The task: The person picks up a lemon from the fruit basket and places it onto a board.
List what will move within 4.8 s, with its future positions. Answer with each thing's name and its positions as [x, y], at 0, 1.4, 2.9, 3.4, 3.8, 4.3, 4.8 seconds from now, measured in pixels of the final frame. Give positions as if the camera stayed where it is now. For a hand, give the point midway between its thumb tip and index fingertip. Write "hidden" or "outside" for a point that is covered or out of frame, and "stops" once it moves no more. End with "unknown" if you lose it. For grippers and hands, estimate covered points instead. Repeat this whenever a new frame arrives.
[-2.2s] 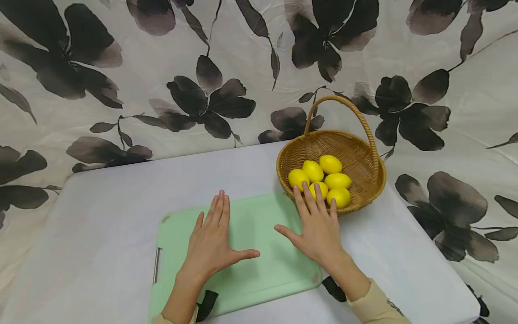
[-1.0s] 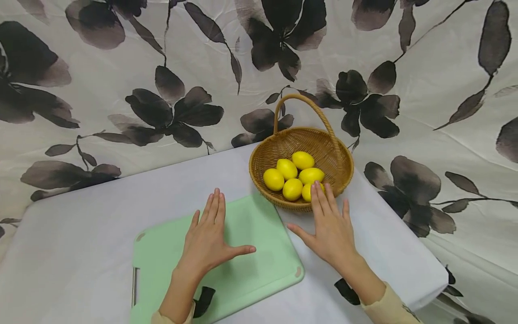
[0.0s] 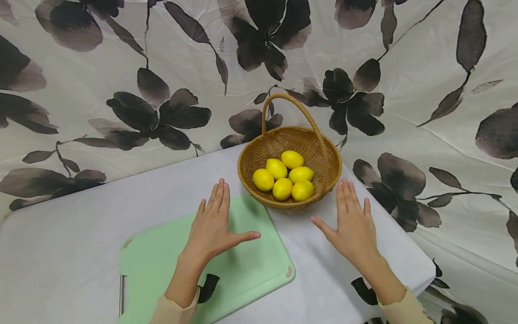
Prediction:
right hand: [318, 200] [317, 185] [318, 187] unknown

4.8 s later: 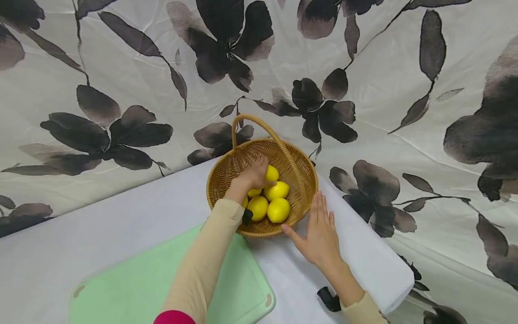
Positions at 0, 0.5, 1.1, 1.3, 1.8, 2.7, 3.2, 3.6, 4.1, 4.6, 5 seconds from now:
yellow lemon: [271, 174] [274, 177] [272, 178] [265, 172] [220, 175] [121, 292] [112, 317] [114, 317] [119, 318] stops
left hand: [264, 169] [266, 174] [264, 178] [257, 173] [208, 177] [109, 295] [103, 316] [105, 314] [103, 309] [120, 280] [147, 250]

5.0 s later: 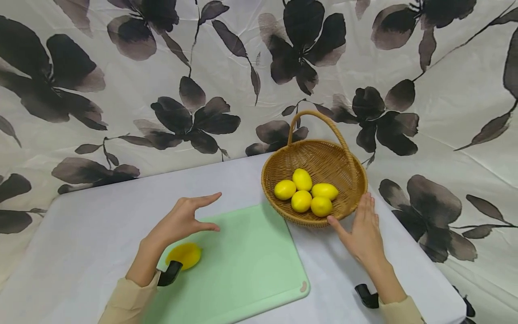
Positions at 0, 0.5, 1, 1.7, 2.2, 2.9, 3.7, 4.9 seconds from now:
yellow lemon: [325, 192] [325, 192] [325, 192] [325, 192] [325, 192] [330, 194] [330, 184] [298, 172]
left hand: [213, 212] [236, 195] [266, 180] [307, 164] [328, 170] [326, 187] [328, 180] [293, 169]

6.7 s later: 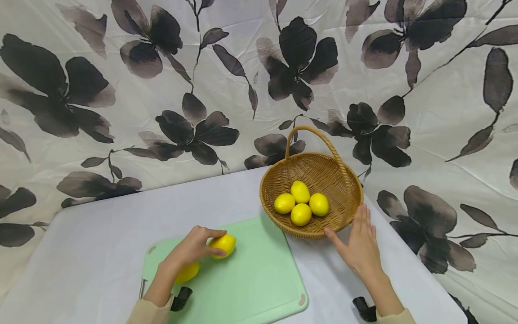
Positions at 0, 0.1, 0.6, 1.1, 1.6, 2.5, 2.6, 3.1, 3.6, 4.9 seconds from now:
yellow lemon: [223, 246] [223, 247] [224, 251] [226, 259] [224, 263] stops
left hand: [220, 242] [220, 243] [222, 247] [224, 252] [226, 242] [231, 229] [232, 227] [233, 221] [235, 211] [253, 194]

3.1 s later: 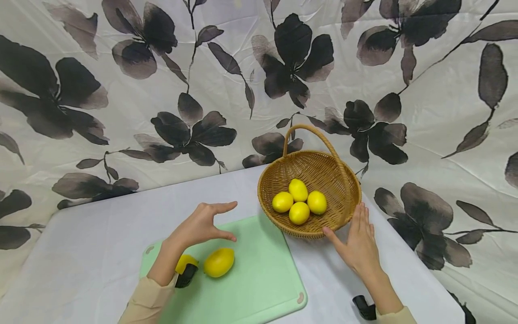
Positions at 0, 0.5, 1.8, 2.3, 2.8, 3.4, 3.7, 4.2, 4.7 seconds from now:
left hand: [230, 221] [232, 210] [250, 193] [265, 186] [275, 182] [300, 176] [311, 178] [319, 187] [318, 201]

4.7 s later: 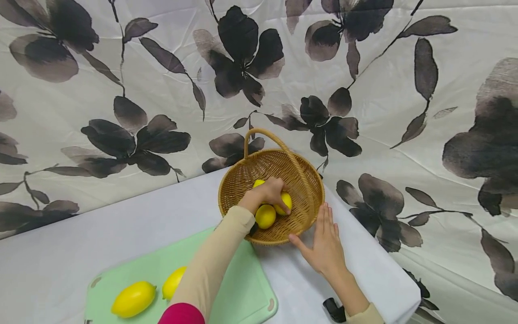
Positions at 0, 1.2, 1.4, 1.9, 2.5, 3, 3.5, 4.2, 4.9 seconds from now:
yellow lemon: [284, 203] [275, 186] [265, 184] [237, 187] [208, 208] [202, 226] [207, 239] [213, 253] [213, 258]
left hand: [282, 201] [271, 185] [262, 183] [234, 185] [207, 205] [200, 222] [204, 237] [210, 252] [209, 257]

